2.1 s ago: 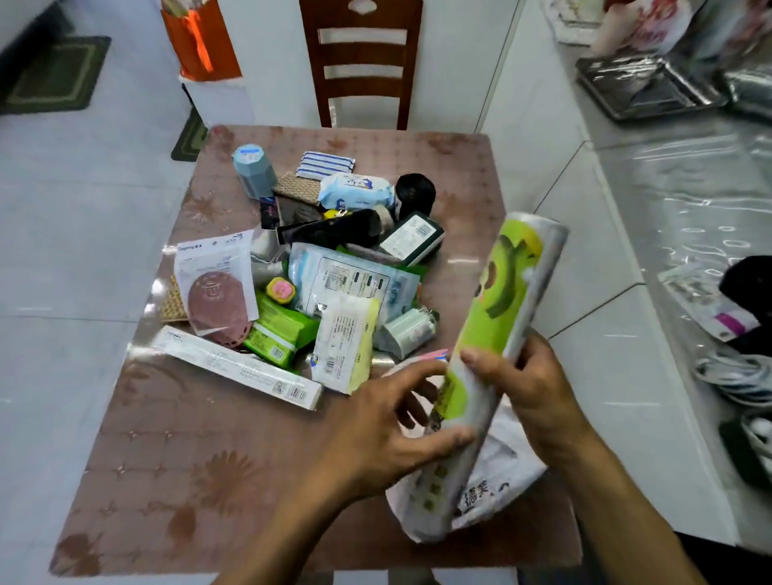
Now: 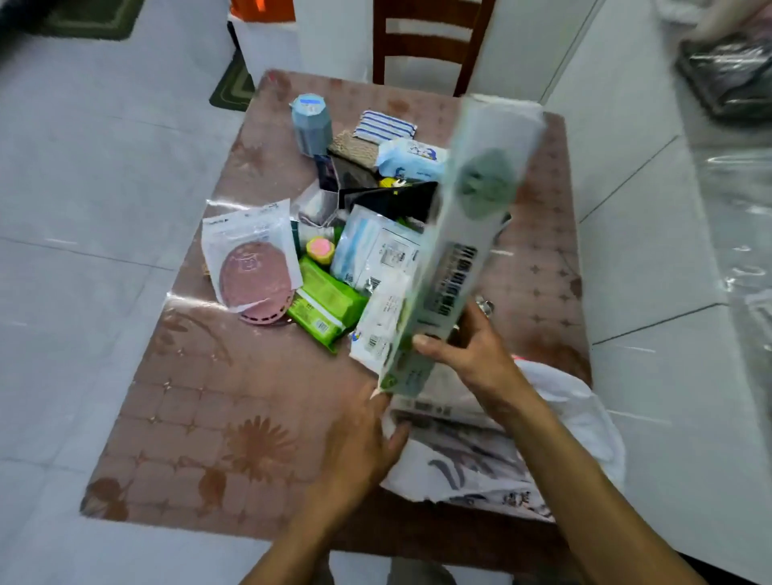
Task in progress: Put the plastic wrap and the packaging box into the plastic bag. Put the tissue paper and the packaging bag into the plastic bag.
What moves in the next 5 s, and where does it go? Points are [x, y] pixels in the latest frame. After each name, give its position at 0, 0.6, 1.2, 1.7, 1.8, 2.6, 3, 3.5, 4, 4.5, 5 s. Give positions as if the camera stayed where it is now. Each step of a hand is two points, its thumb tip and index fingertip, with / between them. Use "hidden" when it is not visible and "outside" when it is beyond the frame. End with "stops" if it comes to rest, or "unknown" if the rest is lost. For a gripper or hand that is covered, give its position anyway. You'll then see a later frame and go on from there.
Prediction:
white plastic shopping bag: [507, 446] [509, 436] [510, 440] [501, 436] [501, 441] [489, 395] [498, 406] [473, 430] [462, 418] [474, 435] [472, 433]
long white packaging box: [458, 247] [487, 438] [521, 415] [521, 415] [521, 415] [521, 415] [526, 383] [581, 382] stops
yellow and white tissue pack: [380, 326] [380, 326] [380, 326] [464, 267] [533, 375] [476, 431] [502, 420] stops
light blue and white flat pouch: [384, 251] [384, 251] [384, 251] [384, 251] [384, 251] [384, 251] [384, 251] [384, 251] [436, 214] [478, 423] [474, 417]
left hand: [403, 416]/[395, 386] [389, 429]/[420, 361] [411, 421]/[431, 381] [405, 426]/[411, 355] [401, 426]/[406, 354] [408, 463]/[400, 410] [417, 414]/[442, 359] [405, 395]/[427, 359] [404, 382]/[426, 357] [408, 380]/[440, 335] [422, 392]/[447, 360]
right hand: [406, 339]/[418, 311] [520, 457]/[517, 413] [421, 314]/[388, 281] [482, 326]/[483, 266] [536, 403]/[523, 336] [469, 447]/[491, 412] [514, 416]/[515, 377] [496, 324]/[488, 312] [462, 230]/[472, 229] [485, 405]/[487, 382] [490, 377]/[495, 380]

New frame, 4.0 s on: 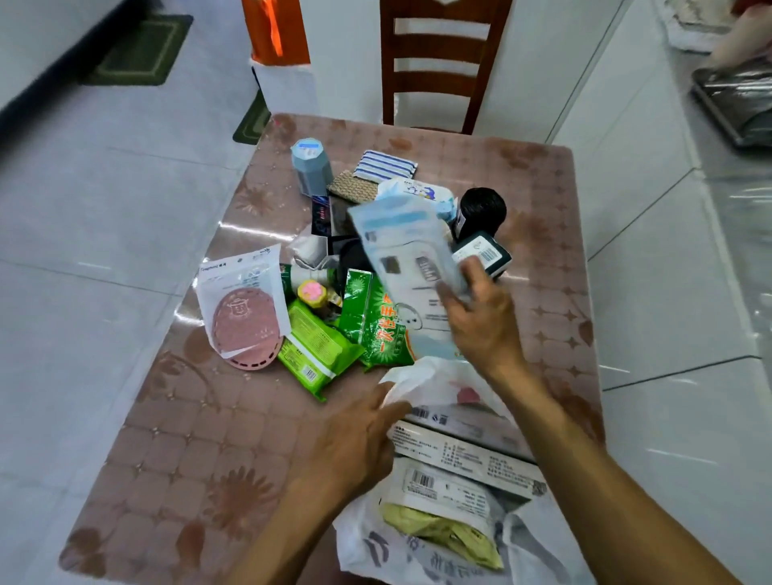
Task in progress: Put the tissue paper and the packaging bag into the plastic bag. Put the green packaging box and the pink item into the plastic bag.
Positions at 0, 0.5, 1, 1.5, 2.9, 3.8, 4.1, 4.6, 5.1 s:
white plastic shopping bag: [452, 482] [468, 512] [467, 508] [472, 493] [483, 506] [410, 497] [418, 464] [407, 476] [404, 517]
light blue and white flat pouch: [413, 271] [455, 494] [435, 495] [378, 503] stops
small pale green container: [473, 364] [473, 364] [473, 364] [459, 362] [534, 535] [477, 550] hidden hidden hidden
green disposable glove packet: [380, 321] [380, 321] [380, 321] [380, 321] [380, 321] [380, 321] [380, 321] [394, 313] [407, 450]
left hand: [383, 447]/[410, 417] [384, 447]/[421, 396] [401, 459]/[428, 424] [413, 468]/[437, 461] [516, 549]/[542, 508] [337, 455]/[388, 426] [344, 389]/[366, 365] [384, 445]/[387, 432] [357, 393]/[377, 400]
right hand: [443, 284]/[454, 284] [474, 472]/[477, 445] [474, 445]/[482, 447] [464, 383]/[464, 339] outside [456, 419]/[430, 379] [443, 333]/[433, 320] [411, 320]/[415, 313] [432, 454]/[422, 430]

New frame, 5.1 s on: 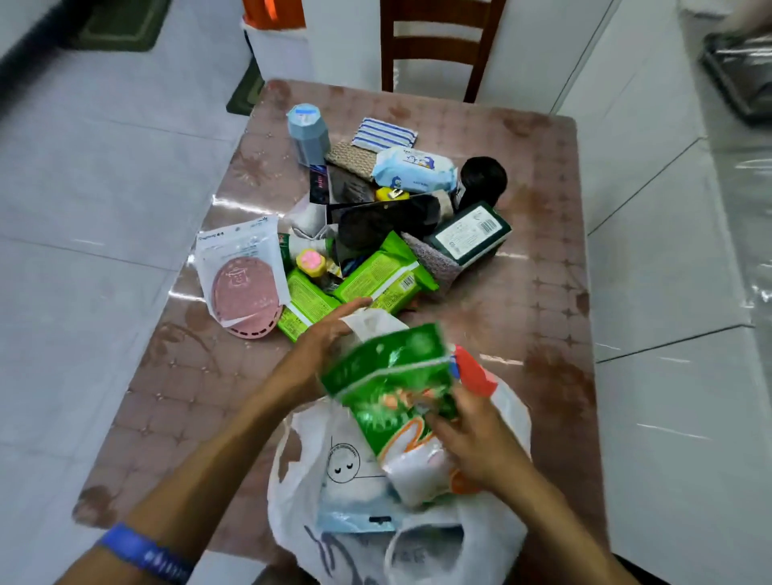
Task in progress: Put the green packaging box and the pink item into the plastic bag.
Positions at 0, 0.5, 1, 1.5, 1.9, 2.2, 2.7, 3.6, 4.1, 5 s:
white plastic shopping bag: [401, 470] [426, 446] [444, 453] [443, 426] [420, 423] [428, 436] [454, 453] [453, 418] [469, 431] [469, 431]
green disposable glove packet: [404, 410] [439, 426] stops
green wet wipes pack: [386, 277] [386, 277] [386, 277] [376, 272] [382, 292] [448, 260] [392, 403] [440, 355] stops
green wet wipes pack: [305, 306] [305, 306] [305, 306] [305, 306] [305, 306] [305, 306] [305, 306] [316, 308] [319, 299] [550, 422]
left hand: [356, 357]/[376, 362] [364, 364]/[400, 335] [366, 370]/[405, 325] [339, 367]/[373, 319] [370, 394]/[389, 359] [354, 374]/[379, 323] [359, 390]/[393, 329] [346, 337]/[337, 308] [332, 314]/[318, 282] [320, 341]/[310, 323]
right hand: [429, 414]/[419, 392] [507, 456]/[549, 445] [527, 444]/[495, 390] [407, 291]/[385, 257] [381, 312]/[365, 267] [444, 306]/[491, 249] [383, 425]/[383, 384] [483, 401]/[485, 362] [503, 376]/[503, 353] [431, 375]/[427, 359]

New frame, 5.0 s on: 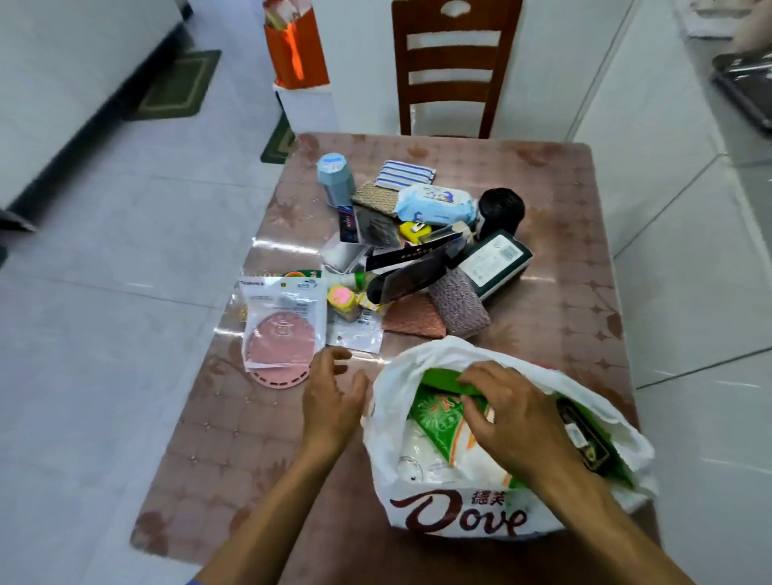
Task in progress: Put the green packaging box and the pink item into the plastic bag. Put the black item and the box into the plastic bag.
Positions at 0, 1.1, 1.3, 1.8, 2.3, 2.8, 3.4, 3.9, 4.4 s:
white plastic shopping bag: [501, 446] [501, 446] [501, 446] [501, 446] [501, 446] [507, 456] [506, 459] [526, 453] [491, 450]
green wet wipes pack: [579, 440] [579, 440] [579, 440] [579, 440] [579, 440] [579, 440] [579, 440] [579, 440] [541, 442]
pink round mat in a white packet: [283, 332] [356, 321] [442, 348] [492, 396] [486, 420] [479, 440] [469, 451] stops
left hand: [352, 369]/[342, 352] [337, 366]/[340, 346] [384, 360]/[414, 371] [433, 403]/[460, 417] [480, 459]/[488, 504] [387, 387]/[388, 391] [411, 349]/[422, 357] [461, 360]/[463, 357] [368, 343]/[364, 336]
right hand: [460, 400]/[454, 384] [387, 377]/[381, 393] [473, 401]/[474, 410] [513, 436]/[514, 433] [521, 428]/[503, 427] [501, 443]/[487, 426] [539, 546]/[548, 528] [581, 496]/[590, 445] [500, 383]/[496, 368]

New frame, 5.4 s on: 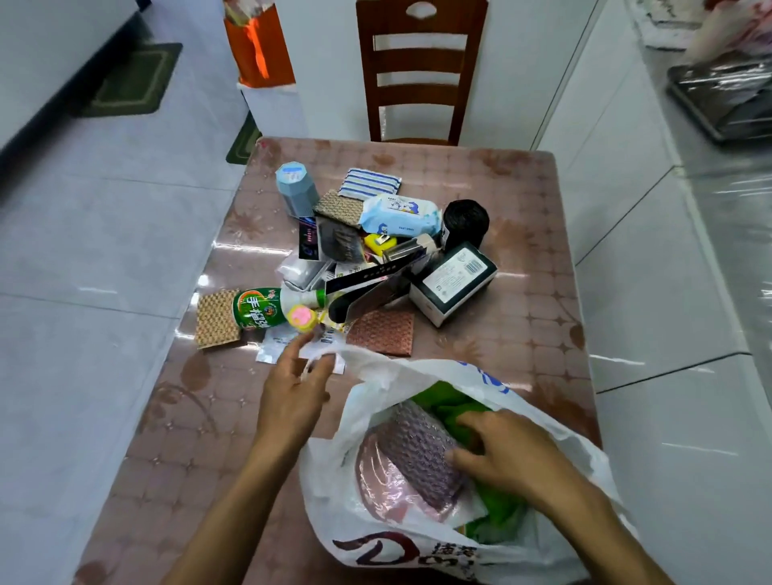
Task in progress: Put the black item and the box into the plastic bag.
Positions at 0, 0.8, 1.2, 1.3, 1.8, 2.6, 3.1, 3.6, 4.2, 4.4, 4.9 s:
white plastic shopping bag: [458, 470] [457, 477] [457, 477] [464, 482] [457, 489] [483, 476] [456, 424] [464, 460] [498, 498] [471, 484] [458, 460]
black eye mask in a clear packet: [372, 286] [338, 204] [511, 379] [493, 417] [417, 476] [436, 464] stops
dark green box with a white label: [455, 281] [455, 281] [455, 281] [455, 281] [455, 281] [455, 281] [452, 284] [469, 233] [421, 391] [413, 393] [421, 393]
left hand: [329, 353]/[321, 327] [337, 301]/[344, 268] [368, 412]/[321, 359] [355, 404]/[333, 389] [351, 372]/[360, 396] [362, 332]/[364, 386] [366, 345]/[395, 353] [340, 340]/[369, 333] [341, 428]/[401, 370] [307, 354]/[339, 380] [318, 339]/[315, 314]
right hand: [449, 442]/[458, 432] [474, 384]/[482, 347] [514, 403]/[511, 370] [519, 436]/[508, 395] [486, 440]/[483, 394] [581, 322]/[572, 313] [457, 295]/[428, 263] [469, 273]/[505, 210] [416, 429]/[409, 356] [414, 407]/[410, 354] [494, 380]/[476, 373]

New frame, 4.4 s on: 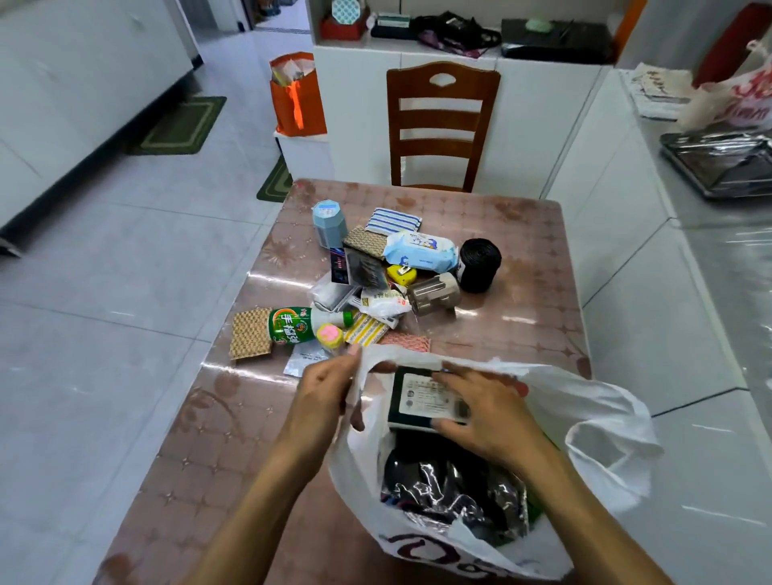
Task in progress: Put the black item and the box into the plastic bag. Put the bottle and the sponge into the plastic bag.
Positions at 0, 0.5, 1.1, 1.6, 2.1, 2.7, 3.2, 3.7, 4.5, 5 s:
white plastic shopping bag: [489, 464] [475, 455] [504, 458] [504, 465] [493, 459] [455, 441] [475, 470] [536, 484] [487, 469] [486, 465]
small pink bottle with a yellow cap: [332, 338] [332, 347] [455, 458] [553, 422] hidden hidden [524, 422] stops
white drink bottle with green label and cap: [304, 323] [304, 323] [304, 323] [304, 323] [304, 323] [310, 325] [359, 331] [612, 486] [559, 541] [559, 541]
left hand: [352, 350]/[375, 375] [344, 354]/[342, 332] [469, 487]/[457, 450] [419, 438]/[422, 410] [335, 368]/[335, 422] [298, 355]/[287, 321] [350, 387]/[319, 318] [555, 495]/[572, 427] [456, 457]/[449, 442] [361, 345]/[374, 368]
right hand: [436, 409]/[432, 364] [507, 387]/[492, 379] [461, 451]/[463, 413] [534, 416]/[544, 403] [448, 366]/[437, 360] [477, 347]/[464, 341] [591, 452]/[585, 433] [646, 419]/[680, 436] [569, 424]/[603, 437] [588, 307]/[624, 338]

